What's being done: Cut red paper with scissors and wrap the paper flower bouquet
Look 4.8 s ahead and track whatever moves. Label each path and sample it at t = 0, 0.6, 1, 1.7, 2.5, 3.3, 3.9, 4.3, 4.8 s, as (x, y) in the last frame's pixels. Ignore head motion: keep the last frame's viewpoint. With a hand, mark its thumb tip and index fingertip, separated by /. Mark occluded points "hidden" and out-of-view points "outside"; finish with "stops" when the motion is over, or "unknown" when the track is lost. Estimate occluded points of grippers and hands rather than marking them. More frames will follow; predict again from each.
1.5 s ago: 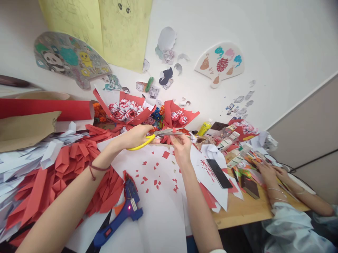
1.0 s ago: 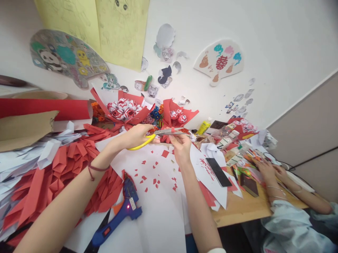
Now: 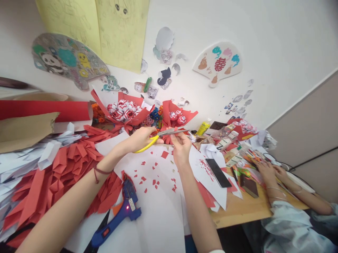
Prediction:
yellow-handled scissors: (158, 135) (165, 138) (166, 139) (151, 124) (151, 121) (153, 123) (152, 133) (155, 135) (155, 135)
small red paper piece: (175, 131) (179, 131) (178, 131) (167, 136) (166, 131) (169, 130) (178, 129) (175, 131) (175, 131)
left hand: (165, 140)/(153, 139) (173, 142)/(159, 145) (174, 140)/(162, 149) (163, 129)/(154, 136) (169, 129)/(161, 127) (170, 130)/(164, 129) (157, 139)/(150, 134) (160, 142)/(150, 138) (161, 141)/(151, 138)
right hand: (172, 134)/(172, 134) (177, 133)/(177, 135) (176, 133)/(176, 134) (170, 140)/(164, 137) (164, 136)/(163, 136) (168, 135)/(168, 134) (178, 133)/(177, 133) (175, 135)/(175, 134) (175, 135)/(175, 132)

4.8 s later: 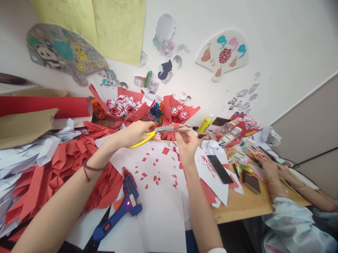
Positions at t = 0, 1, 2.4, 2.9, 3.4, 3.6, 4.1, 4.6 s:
yellow-handled scissors: (156, 131) (168, 135) (169, 136) (160, 121) (158, 118) (159, 117) (159, 131) (162, 131)
small red paper piece: (176, 126) (186, 125) (186, 126) (174, 129) (171, 130) (171, 129) (185, 126) (182, 127)
left hand: (161, 138)/(151, 135) (176, 140)/(162, 141) (176, 140)/(162, 143) (173, 127)/(165, 134) (172, 130)/(165, 129) (168, 126)/(162, 126) (164, 138)/(157, 131) (169, 138)/(160, 133)
right hand: (176, 131)/(176, 128) (184, 129)/(184, 130) (187, 128)/(187, 129) (176, 129)/(175, 130) (171, 132)/(171, 132) (172, 132)/(173, 132) (185, 129)/(186, 126) (183, 129)/(183, 125)

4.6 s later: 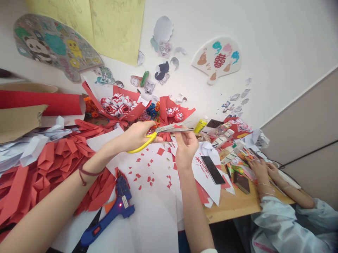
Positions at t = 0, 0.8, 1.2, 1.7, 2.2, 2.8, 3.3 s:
yellow-handled scissors: (157, 131) (166, 137) (166, 136) (165, 134) (162, 133) (161, 132) (159, 132)
left hand: (164, 139)/(155, 133) (173, 140)/(162, 140) (175, 140)/(162, 139) (173, 139)/(160, 138) (169, 138)/(157, 135) (165, 137)/(155, 133) (160, 136)/(152, 133)
right hand: (178, 130)/(178, 126) (182, 131)/(182, 132) (182, 131)/(183, 132) (182, 131)/(182, 131) (182, 131)/(182, 129) stops

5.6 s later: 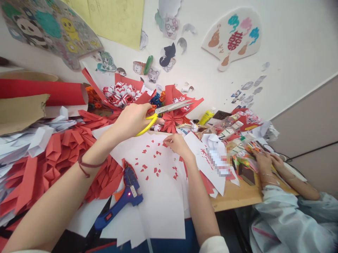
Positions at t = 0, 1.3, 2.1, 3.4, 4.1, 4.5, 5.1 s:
yellow-handled scissors: (157, 113) (160, 105) (167, 109) (161, 105) (167, 109) (168, 110) (160, 117)
small red paper piece: (165, 144) (172, 124) (181, 126) (179, 126) (178, 129) (177, 128) (194, 109)
left hand: (162, 119)/(149, 118) (175, 117)/(163, 119) (178, 127)/(171, 124) (176, 120)/(167, 118) (178, 128)/(172, 125) (181, 129)/(173, 125) (167, 127)/(158, 120)
right hand: (166, 143)/(163, 145) (172, 131)/(174, 130) (185, 126)/(183, 125) (182, 128)/(182, 126) (182, 131)/(180, 130) (179, 132)/(179, 129) (195, 116)/(195, 115)

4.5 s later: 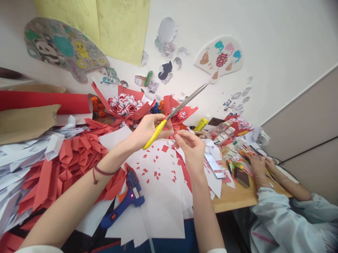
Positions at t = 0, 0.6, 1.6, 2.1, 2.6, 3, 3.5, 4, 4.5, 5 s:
yellow-handled scissors: (167, 119) (161, 124) (163, 126) (166, 127) (168, 128) (168, 128) (168, 129) (169, 129) (171, 129) (160, 122)
small red paper piece: (175, 133) (188, 118) (186, 121) (188, 122) (188, 124) (189, 125) (189, 126) (189, 126) (191, 124) (176, 135)
left hand: (179, 133)/(171, 131) (167, 132)/(159, 127) (170, 134)/(162, 126) (176, 134)/(162, 130) (176, 134)/(164, 132) (176, 134)/(165, 129) (177, 134)/(164, 131) (177, 135)/(164, 133) (180, 136)/(163, 135) (170, 126)/(157, 126)
right hand: (177, 136)/(177, 134) (189, 123)/(189, 122) (187, 125)/(187, 122) (188, 125)/(189, 123) (186, 126)/(187, 126) (187, 127)/(187, 127) (187, 127)/(187, 127) (187, 127)/(187, 128) (189, 126)/(189, 126) (177, 140)/(177, 139)

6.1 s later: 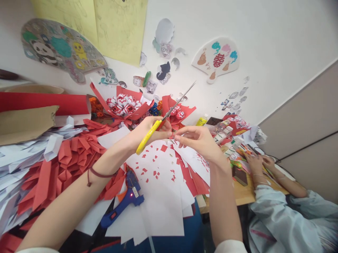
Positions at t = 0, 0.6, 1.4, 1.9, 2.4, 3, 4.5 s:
yellow-handled scissors: (163, 119) (155, 112) (153, 120) (160, 123) (165, 129) (166, 130) (169, 131)
small red paper piece: (174, 134) (175, 136) (174, 152) (189, 131) (195, 125) stops
left hand: (174, 136)/(169, 132) (168, 122)/(163, 125) (150, 123)/(146, 119) (168, 128)/(154, 129) (175, 137)/(162, 132) (174, 138)/(164, 129) (177, 138)/(162, 134)
right hand: (175, 137)/(174, 137) (177, 140)/(177, 141) (176, 154)/(175, 156) (189, 134)/(190, 133) (192, 127)/(193, 125) (192, 128)/(193, 122) (194, 129)/(195, 128)

